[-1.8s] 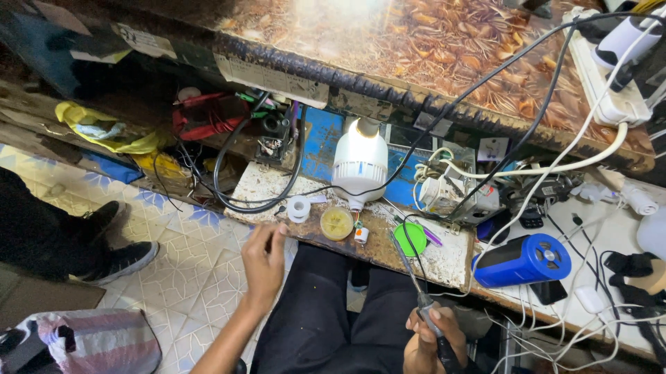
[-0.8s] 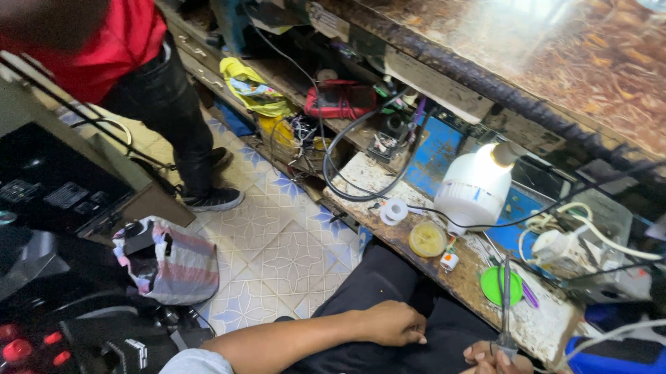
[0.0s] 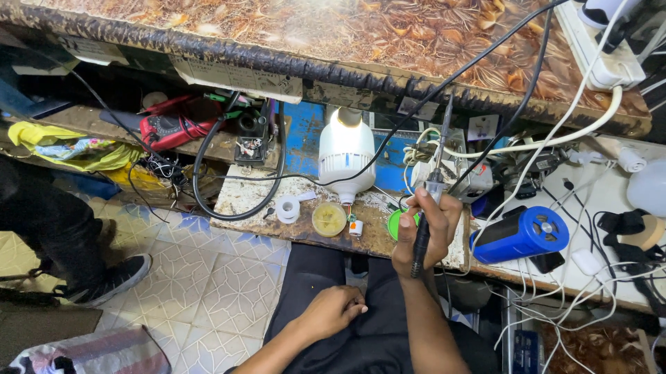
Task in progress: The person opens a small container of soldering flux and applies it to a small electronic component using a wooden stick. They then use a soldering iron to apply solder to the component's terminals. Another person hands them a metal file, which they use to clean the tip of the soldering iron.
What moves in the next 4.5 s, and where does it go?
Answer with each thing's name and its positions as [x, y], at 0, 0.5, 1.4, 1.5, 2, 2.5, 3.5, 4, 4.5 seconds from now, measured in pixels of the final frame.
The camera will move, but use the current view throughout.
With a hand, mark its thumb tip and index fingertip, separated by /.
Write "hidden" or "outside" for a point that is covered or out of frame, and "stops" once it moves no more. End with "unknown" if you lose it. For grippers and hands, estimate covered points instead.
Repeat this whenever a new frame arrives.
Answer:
soldering iron with black taped handle: [434, 187] [429, 190] [472, 193] [473, 190] [471, 190] [472, 191] [457, 259] [416, 261] [407, 258]
left hand: [364, 308]/[359, 308] [364, 308]/[361, 308] [364, 308]/[360, 309] [364, 308]/[360, 309] [364, 309]/[360, 309] [364, 309]/[361, 309] [273, 234]/[277, 231] [273, 218]/[264, 206] [276, 214]/[270, 211]
right hand: [408, 217]/[419, 194] [405, 217]/[414, 194] [461, 214]/[482, 199] [468, 210]/[485, 192] [468, 210]/[484, 193] [464, 211]/[484, 196] [464, 282]/[472, 264] [429, 277]/[431, 256] [419, 274]/[419, 253]

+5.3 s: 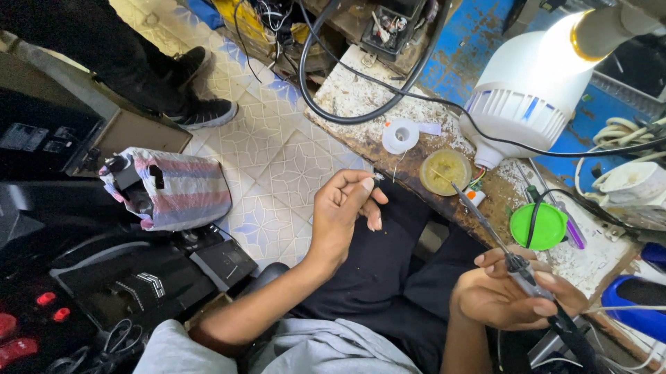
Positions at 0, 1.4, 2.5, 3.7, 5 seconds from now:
soldering iron with black taped handle: [523, 275] [481, 218] [474, 216] [477, 226] [478, 220]
small black electronic component: [377, 178] [390, 169] stops
left hand: [368, 180]/[373, 182] [383, 183]/[383, 178] stops
right hand: [551, 308]/[544, 281] [509, 224]/[503, 219] [499, 218]/[497, 218] [493, 230]/[501, 225] [501, 221]/[504, 219]

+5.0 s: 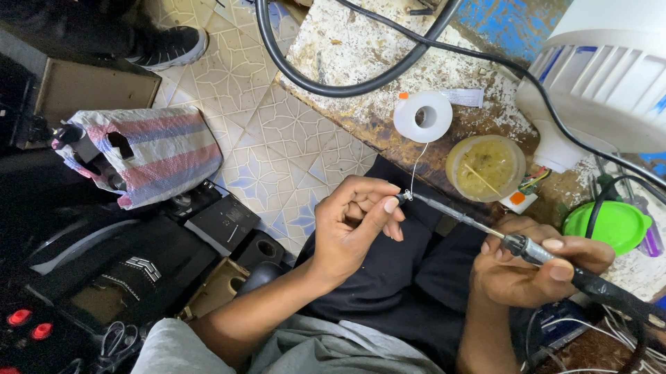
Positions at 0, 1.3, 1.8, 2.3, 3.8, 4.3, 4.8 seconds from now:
left hand: [392, 201]/[395, 192] [388, 197]/[391, 188] [387, 196]/[390, 187] [388, 196]/[391, 187] [375, 141]/[372, 153] [364, 142]/[364, 142] outside
right hand: [566, 264]/[566, 248] [547, 274]/[555, 256] stops

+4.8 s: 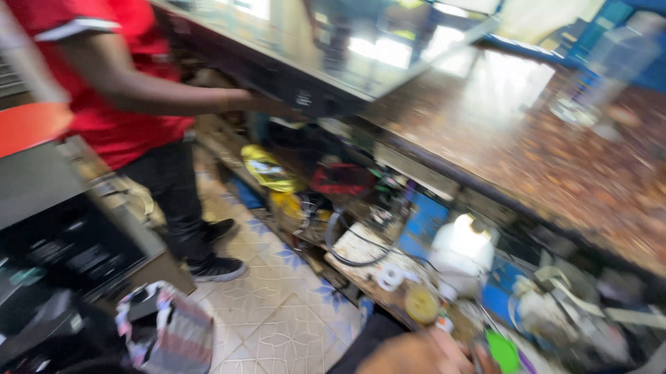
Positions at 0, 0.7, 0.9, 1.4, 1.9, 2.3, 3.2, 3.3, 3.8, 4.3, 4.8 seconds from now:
soldering iron with black taped handle: hidden [489, 371] [462, 356] [413, 333] [401, 330] [403, 332] [398, 324] [396, 321] [391, 314] [393, 320] [401, 328]
left hand: [421, 324]/[417, 300] [439, 360]/[436, 332] outside [421, 357]/[421, 351] [406, 348]/[407, 341] [408, 350]/[409, 345] [405, 343]/[405, 338] [403, 340]/[402, 336] [394, 328]/[395, 325] [397, 333]/[395, 328] [405, 340]/[398, 331]
right hand: [479, 354]/[452, 352] outside/[483, 368] outside/[460, 361] outside/[436, 355] [390, 373]/outside outside outside/[378, 372] outside/[381, 369] outside [272, 321]/[276, 289] [226, 156]/[184, 124]

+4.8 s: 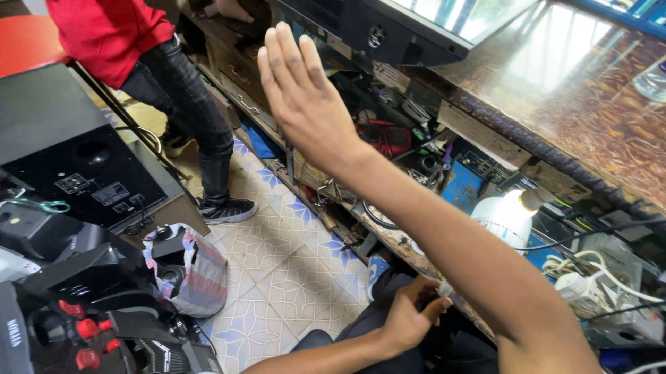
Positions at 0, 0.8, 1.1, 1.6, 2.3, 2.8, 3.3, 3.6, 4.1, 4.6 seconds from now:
soldering iron with black taped handle: [445, 288] [448, 291] [446, 287] [444, 293] [616, 296] [619, 285] stops
long flat metal file: [328, 80] [328, 80] [380, 123] [451, 217] outside outside outside outside outside outside
left hand: [450, 299]/[441, 290] [448, 303]/[443, 295] [447, 301]/[439, 292] [446, 302]/[443, 297] [613, 305]/[602, 314] [613, 289]/[614, 303] [615, 289]/[606, 297] [617, 289]/[604, 298] [616, 288]/[607, 298] [609, 287]/[601, 299]
right hand: [298, 95]/[259, 51] [290, 84]/[264, 51] [349, 120]/[351, 107] [523, 287]/[518, 277] outside [657, 370]/outside [649, 317]/outside outside outside [644, 287]/outside

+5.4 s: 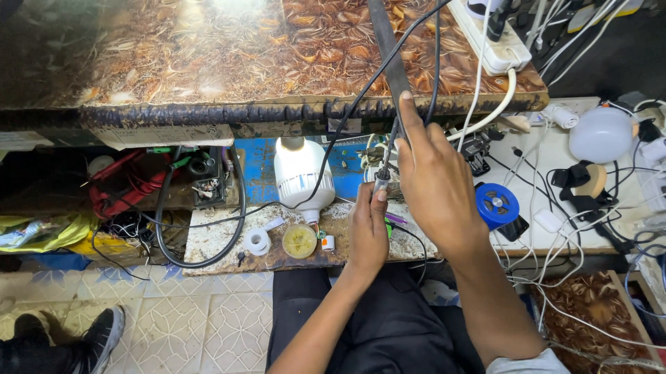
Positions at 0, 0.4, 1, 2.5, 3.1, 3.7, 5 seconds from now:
long flat metal file: [394, 71] [413, 143] [423, 106] [401, 77] [398, 96] [403, 94] [402, 109]
left hand: [378, 193]/[386, 197] [378, 191]/[384, 197] [382, 192]/[377, 192] [373, 187]/[396, 205] [377, 188]/[387, 209] [375, 187]/[392, 209] [391, 186]/[376, 184]
right hand: [400, 148]/[408, 94] [416, 221]/[426, 170] [424, 183]/[436, 134] [410, 149]/[410, 103] [405, 160]/[408, 118] [412, 172]/[415, 127] [411, 182]/[409, 138]

